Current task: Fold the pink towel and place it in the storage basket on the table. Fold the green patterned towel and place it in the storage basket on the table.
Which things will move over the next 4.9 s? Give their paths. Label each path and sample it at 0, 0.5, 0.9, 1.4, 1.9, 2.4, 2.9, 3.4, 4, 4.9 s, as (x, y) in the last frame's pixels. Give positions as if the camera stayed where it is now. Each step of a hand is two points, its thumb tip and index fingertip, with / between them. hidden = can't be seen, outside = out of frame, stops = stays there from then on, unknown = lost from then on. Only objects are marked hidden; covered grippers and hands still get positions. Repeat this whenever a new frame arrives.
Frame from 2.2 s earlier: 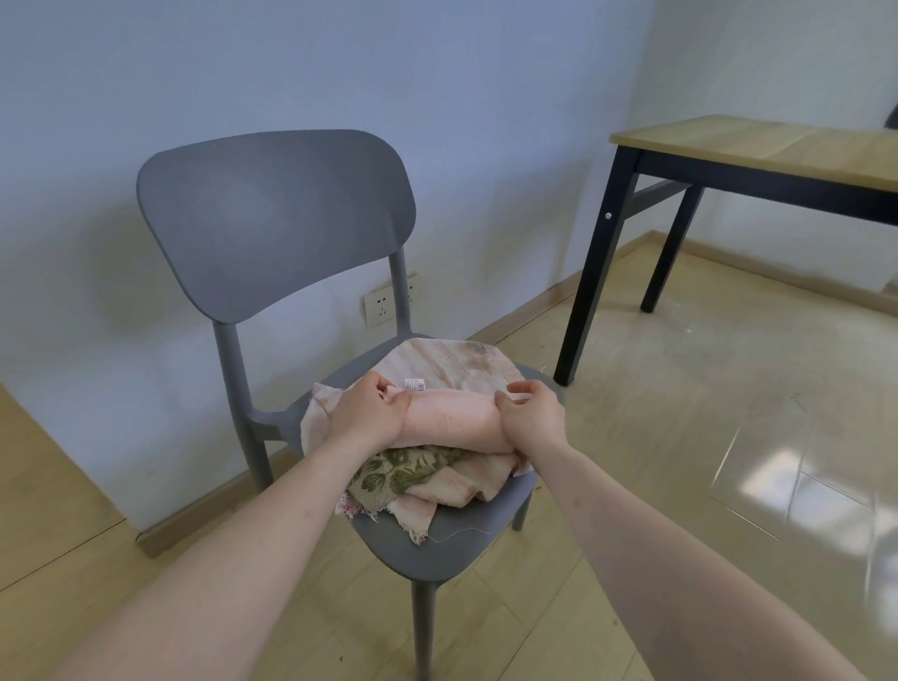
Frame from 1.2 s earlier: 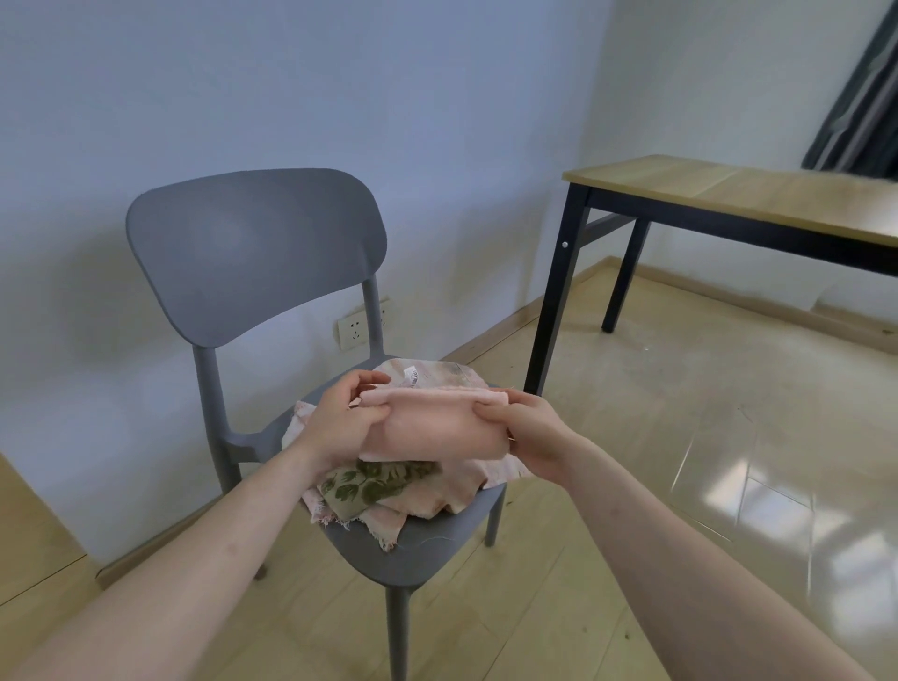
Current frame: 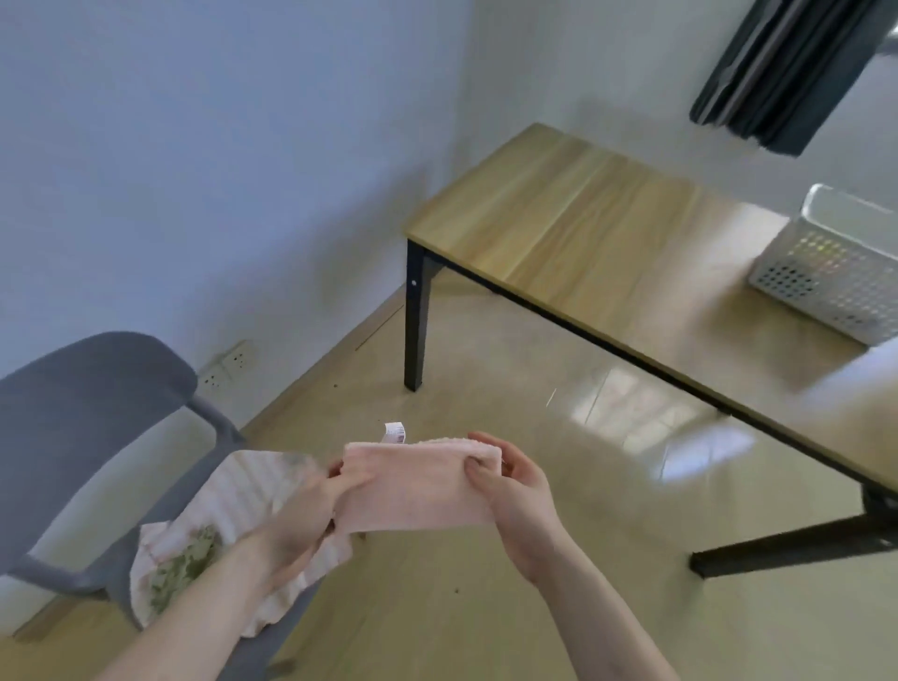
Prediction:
pink towel: (418, 486) outside outside outside outside outside outside outside hidden hidden
left hand: (378, 470)/(388, 468) (726, 265)/(723, 254) (855, 158)/(862, 165) outside outside (892, 265)/(874, 270) outside/(897, 259) (777, 254)/(770, 245) (484, 433)/(452, 398) (122, 563)/(153, 528)
right hand: (463, 470)/(466, 440) (863, 305)/(833, 289) outside outside outside outside outside (844, 239)/(812, 230) (577, 365)/(532, 327) (259, 537)/(264, 487)

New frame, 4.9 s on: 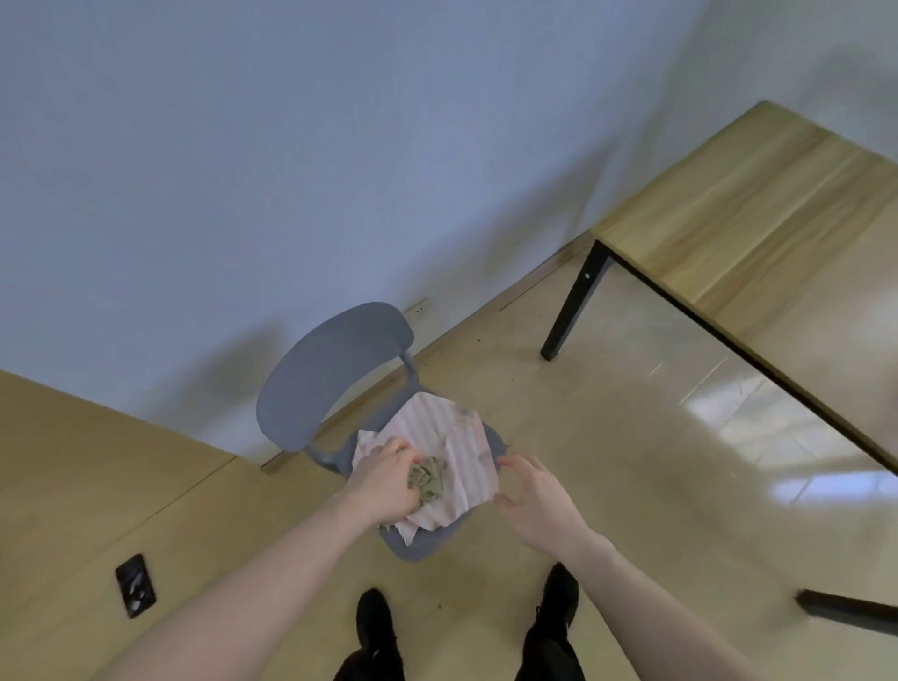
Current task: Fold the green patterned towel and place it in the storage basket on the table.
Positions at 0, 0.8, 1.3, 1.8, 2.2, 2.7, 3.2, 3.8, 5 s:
green floral patterned towel: (425, 480) (425, 480) (412, 507) (417, 509) (415, 520) (404, 583) (414, 620) (421, 632) (425, 561)
left hand: (414, 483)/(422, 461) (429, 465)/(427, 458) (422, 474)/(426, 470) (418, 470)/(422, 476) (413, 476)/(413, 485) (399, 521)/(406, 524) (422, 573)/(429, 579) (404, 551)/(401, 553) (374, 498)/(376, 497)
right hand: (501, 495)/(498, 458) (449, 465)/(444, 455) (449, 464)/(446, 459) (450, 472)/(445, 460) (448, 501)/(444, 481) (454, 557)/(455, 531) (434, 573)/(439, 559) (485, 559)/(481, 570) (511, 509)/(506, 506)

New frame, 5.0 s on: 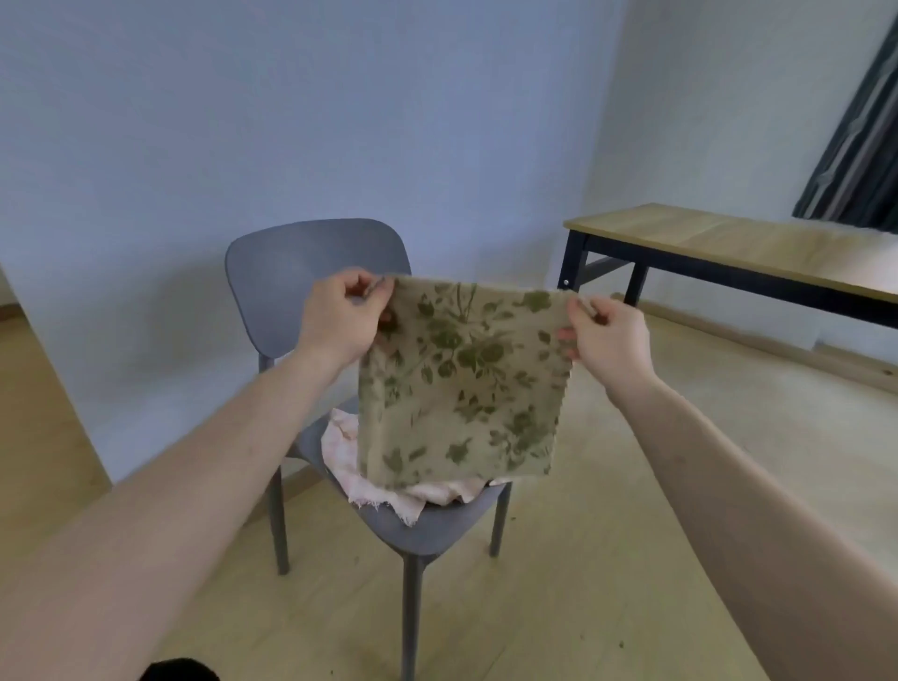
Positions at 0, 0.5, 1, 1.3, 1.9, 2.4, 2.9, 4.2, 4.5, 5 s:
green floral patterned towel: (466, 379) (468, 410) (443, 474) (435, 464) (430, 469) (439, 472) (440, 462) (378, 474) (395, 472) (390, 469)
left hand: (390, 276)/(389, 300) (385, 372)/(353, 409) (362, 443)/(362, 457) (361, 434)/(366, 440) (353, 435)/(350, 435) (422, 440)/(415, 422) (456, 491)/(440, 449) (329, 454)/(343, 446) (374, 456)/(352, 462) (362, 451)/(353, 429)
right hand: (574, 300)/(563, 320) (570, 403)/(561, 425) (533, 437)/(537, 439) (518, 411)/(521, 414) (507, 414)/(511, 413) (500, 449)/(516, 447) (505, 453)/(512, 460) (387, 433)/(386, 425) (431, 454)/(431, 441) (411, 467)/(432, 443)

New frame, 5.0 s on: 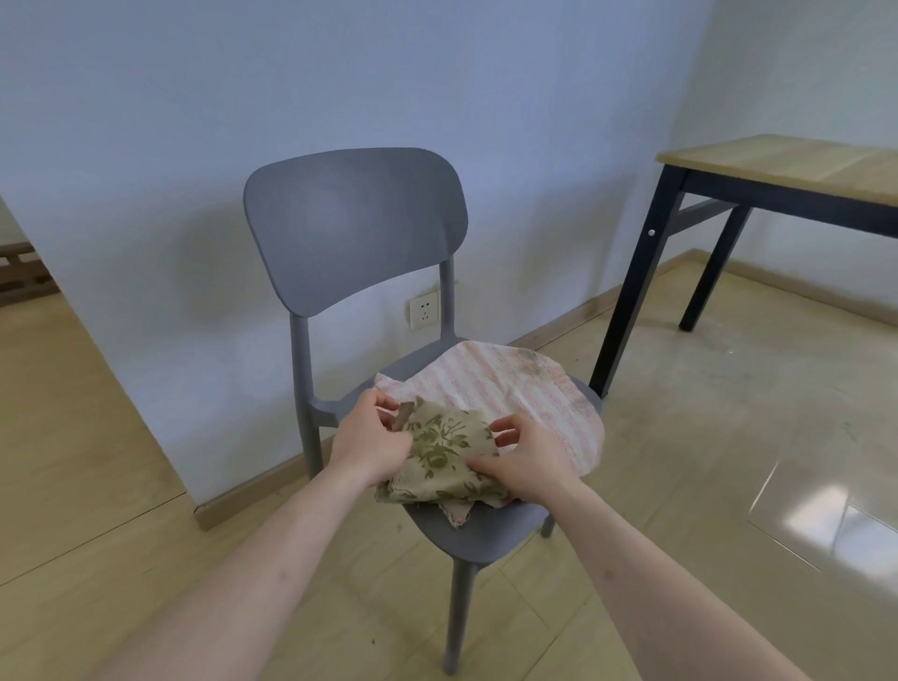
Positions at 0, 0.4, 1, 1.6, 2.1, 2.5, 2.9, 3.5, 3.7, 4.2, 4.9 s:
green floral patterned towel: (441, 452) (444, 453) (461, 448) (463, 468) (470, 483) (468, 471) (486, 419) (591, 162) outside hidden outside
left hand: (408, 429)/(397, 402) (409, 435)/(381, 401) (422, 430)/(428, 415) (401, 465)/(420, 445) (455, 453)/(428, 463) (445, 471)/(452, 444) (452, 454)/(463, 424) (523, 284)/(499, 279) (715, 68)/(691, 90) outside outside
right hand: (466, 453)/(490, 423) (475, 425)/(487, 411) (509, 422)/(496, 414) (506, 467)/(489, 447) (489, 463)/(498, 474) (484, 481)/(494, 450) (505, 471)/(507, 463) (599, 295)/(594, 302) (846, 71)/(819, 90) outside outside

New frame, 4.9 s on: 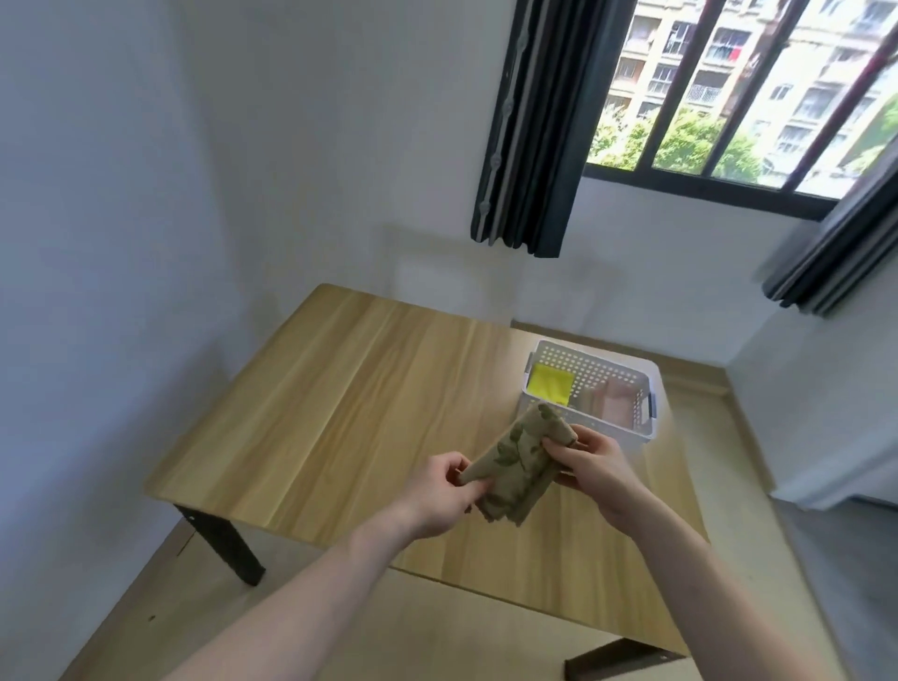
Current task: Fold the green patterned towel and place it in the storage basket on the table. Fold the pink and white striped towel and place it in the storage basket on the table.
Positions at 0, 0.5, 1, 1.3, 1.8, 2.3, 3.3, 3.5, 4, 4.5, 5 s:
green floral patterned towel: (516, 463) (599, 378) (570, 351) (564, 350) (570, 353) (582, 401) hidden hidden hidden hidden hidden
left hand: (491, 477)/(478, 489) (567, 411)/(563, 422) (557, 380)/(536, 375) (549, 386)/(541, 375) (511, 411)/(511, 399) outside outside outside outside outside outside
right hand: (543, 440)/(541, 432) (603, 373)/(599, 372) (562, 360)/(559, 361) (555, 368)/(556, 357) (562, 364)/(557, 351) (354, 633)/(325, 592) outside outside outside outside outside

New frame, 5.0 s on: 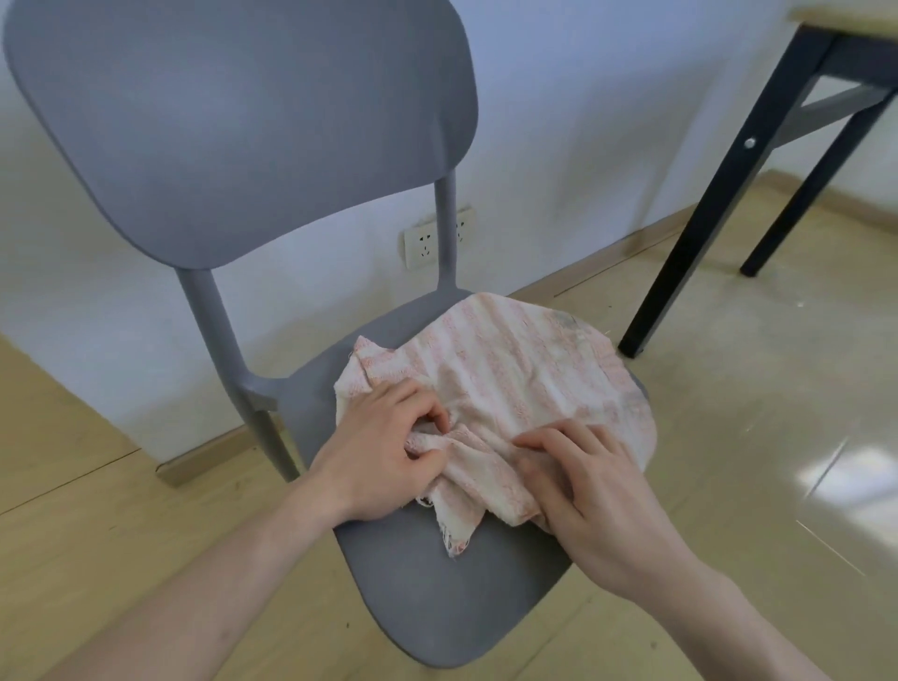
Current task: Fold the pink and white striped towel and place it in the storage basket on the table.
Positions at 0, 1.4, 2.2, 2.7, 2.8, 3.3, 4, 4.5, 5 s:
pink and white striped towel: (498, 407) (734, 673) outside hidden hidden hidden (562, 401) (533, 380) (577, 180)
left hand: (435, 448)/(443, 435) (556, 343)/(537, 367) unknown
right hand: (523, 463)/(510, 449) outside unknown

